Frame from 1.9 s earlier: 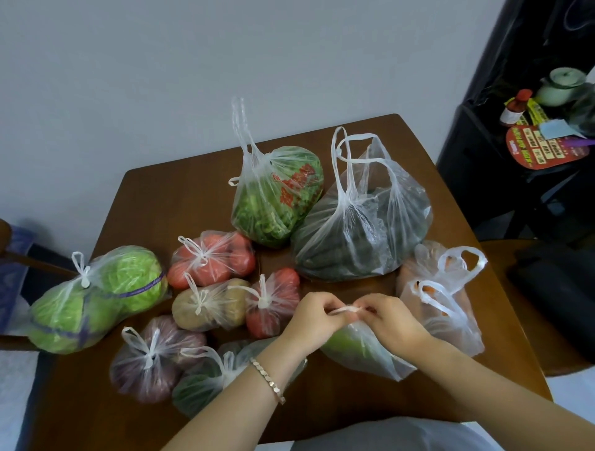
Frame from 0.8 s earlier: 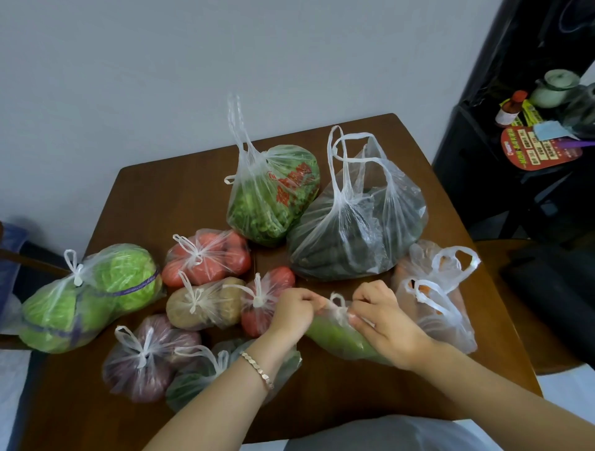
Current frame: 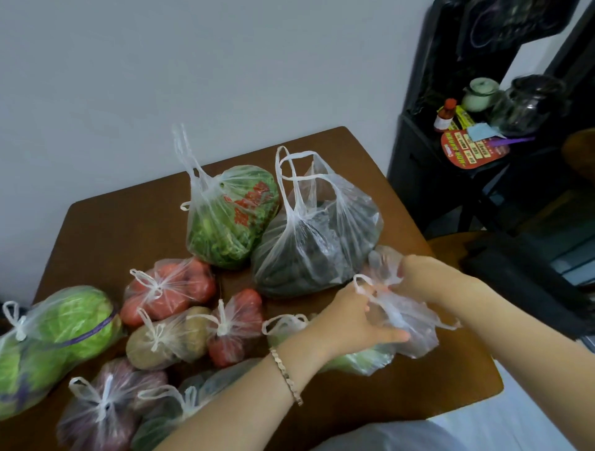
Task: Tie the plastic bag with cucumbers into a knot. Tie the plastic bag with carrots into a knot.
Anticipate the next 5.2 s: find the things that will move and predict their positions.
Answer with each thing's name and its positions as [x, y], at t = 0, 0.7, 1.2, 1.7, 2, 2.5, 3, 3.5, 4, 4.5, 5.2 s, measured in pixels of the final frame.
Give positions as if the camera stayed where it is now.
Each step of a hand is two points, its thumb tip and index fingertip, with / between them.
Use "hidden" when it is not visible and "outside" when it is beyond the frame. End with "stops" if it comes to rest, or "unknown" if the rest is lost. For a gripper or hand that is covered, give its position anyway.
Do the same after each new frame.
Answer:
plastic bag of carrots: [404, 312] [398, 282] [368, 318] [369, 320] [368, 321] [370, 321] [371, 336] [378, 340] [367, 333] [360, 325] [362, 323]
left hand: [408, 325]/[393, 291] [337, 237]/[342, 253] [339, 226]/[344, 241] [318, 251]/[323, 269] [322, 259]/[326, 276] [348, 264]/[354, 271] [349, 282]/[353, 279] [361, 293]/[366, 294] [348, 266]/[352, 279] [298, 276]/[312, 284] [292, 274]/[305, 283]
right hand: [387, 280]/[395, 266] [426, 227]/[415, 240] [419, 312]/[444, 297] [381, 248]/[410, 274] [365, 277]/[384, 286] [374, 239]/[359, 230] [343, 286]/[338, 295] [367, 299]/[371, 292] [354, 297]/[347, 279] [373, 273]/[388, 299] [411, 284]/[412, 293]

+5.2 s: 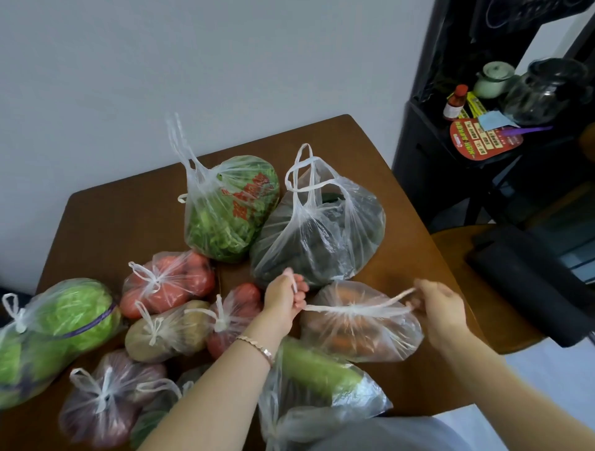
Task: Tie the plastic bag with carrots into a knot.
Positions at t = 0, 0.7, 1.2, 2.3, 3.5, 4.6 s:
plastic bag of carrots: [361, 323] [353, 336] [346, 334] [351, 334] [361, 337] [359, 321]
left hand: [290, 270]/[303, 280] [317, 262]/[364, 283] [341, 267]/[355, 262] [349, 299]/[343, 299] [346, 302]/[349, 304] [328, 299]/[326, 305]
right hand: [413, 283]/[414, 292] [354, 305]/[344, 313] [341, 303]/[348, 322] [348, 298]/[347, 284] [353, 316]/[347, 306] [343, 339]/[344, 296]

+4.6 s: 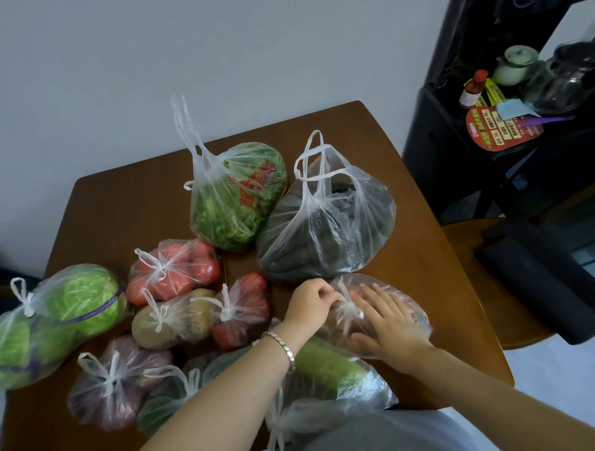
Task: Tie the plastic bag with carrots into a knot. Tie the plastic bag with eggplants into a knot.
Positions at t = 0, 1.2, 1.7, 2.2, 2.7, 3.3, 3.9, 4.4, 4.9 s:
plastic bag of dark eggplants: [326, 223] [331, 212] [327, 225] [338, 237] [336, 243] [331, 242] [334, 243] [334, 241] [333, 226]
left hand: [336, 291]/[334, 297] [276, 143]/[284, 160] [256, 128]/[268, 138] [333, 177]/[340, 169] [338, 184]/[322, 179] [339, 196]/[337, 210] [334, 196]/[326, 205] [331, 188]/[323, 203] [294, 197]/[273, 209]
right hand: [350, 331]/[352, 289] [380, 142]/[382, 176] [370, 174]/[376, 196] [349, 164]/[334, 171] [336, 192]/[320, 188] [348, 182]/[344, 203] [336, 208]/[334, 222] [341, 216]/[337, 210] [377, 198]/[376, 205]

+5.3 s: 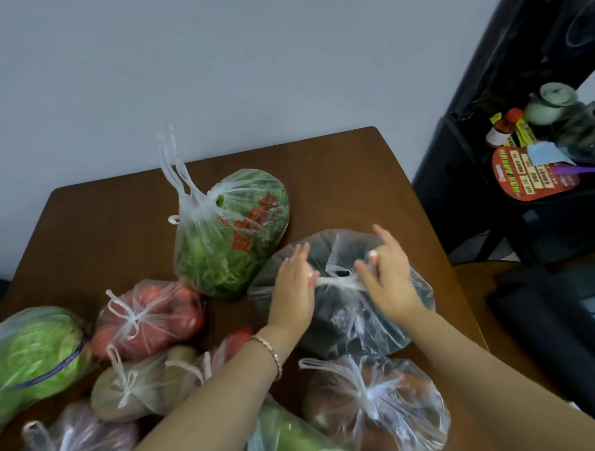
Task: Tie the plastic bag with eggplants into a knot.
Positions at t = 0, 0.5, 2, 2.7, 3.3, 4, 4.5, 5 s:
left hand: [315, 270]/[307, 246] [320, 284]/[322, 268] [342, 259]/[330, 237] [367, 250]/[363, 250] [344, 277]/[339, 281] [334, 276]/[338, 290] [330, 283]/[336, 282] [327, 287]/[332, 291]
right hand: [356, 260]/[362, 266] [340, 287]/[346, 292] [339, 285]/[331, 275] [332, 280]/[341, 298] [345, 263]/[339, 281] [341, 282]/[335, 281] [340, 289]/[340, 282] [343, 295]/[333, 289]

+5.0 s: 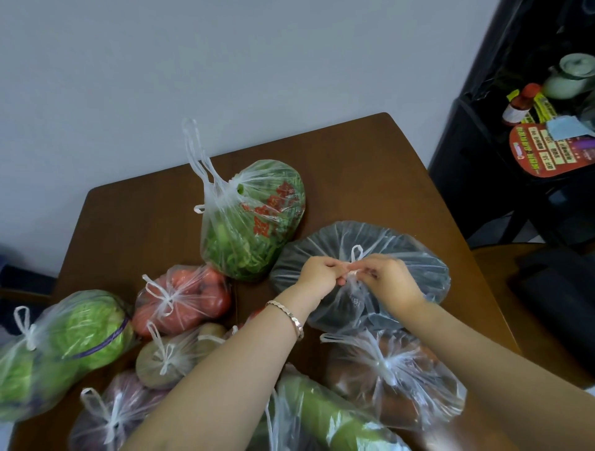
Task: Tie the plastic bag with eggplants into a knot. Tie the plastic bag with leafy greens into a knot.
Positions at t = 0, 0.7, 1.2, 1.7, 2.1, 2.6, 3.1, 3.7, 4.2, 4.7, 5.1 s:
plastic bag of dark eggplants: [359, 279] [363, 278] [317, 312] stops
red-printed plastic bag of leafy greens: [251, 219] [251, 219] [244, 221] [241, 223] [241, 197] [232, 215] [224, 222] [224, 221] [208, 243] [231, 373] [246, 367]
left hand: [343, 264]/[348, 269] [330, 260]/[336, 264] [213, 218]/[203, 207] [209, 192]/[218, 191] [184, 175]/[187, 167] [189, 171]/[198, 176] [214, 189]/[229, 203] [224, 209]/[240, 210] [155, 148]/[165, 161] [203, 268]/[212, 283] [180, 290]/[183, 304]
right hand: [359, 272]/[349, 266] [361, 286]/[363, 284] [263, 218]/[263, 218] [247, 187]/[247, 187] [265, 139]/[259, 155] [250, 142]/[243, 167] [208, 203]/[200, 217] [239, 207]/[234, 213] [180, 177]/[162, 162] [211, 284]/[202, 305] [282, 285]/[276, 319]

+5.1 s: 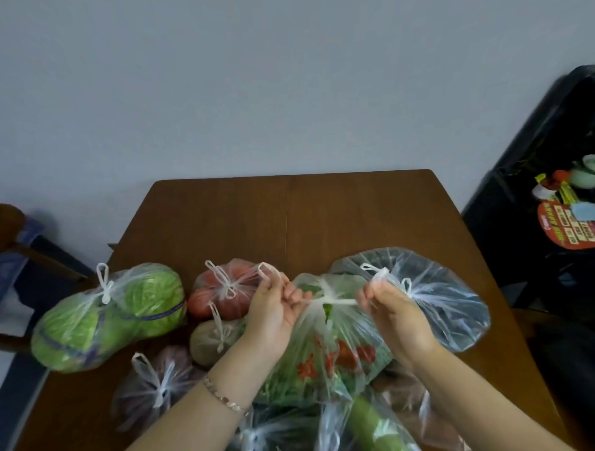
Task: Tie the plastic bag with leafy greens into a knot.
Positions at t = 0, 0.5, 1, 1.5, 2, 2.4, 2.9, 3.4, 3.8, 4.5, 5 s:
left hand: [274, 270]/[283, 280] [299, 316]/[305, 308] [276, 276]/[290, 281] [349, 321]/[331, 328] [325, 289]/[332, 300] [311, 260]/[328, 274] [326, 302]/[324, 303] [327, 307]/[325, 315] [326, 306]/[323, 315] [321, 311]/[319, 314] [320, 308]/[324, 315]
right hand: [372, 279]/[372, 302] [331, 322]/[336, 328] [353, 280]/[341, 305] [353, 261]/[350, 281] [322, 306]/[314, 316] [321, 309]/[322, 331] [322, 306]/[314, 321] [321, 296]/[335, 295] [322, 317]/[314, 312] [328, 320]/[331, 313] [327, 318]/[326, 311]

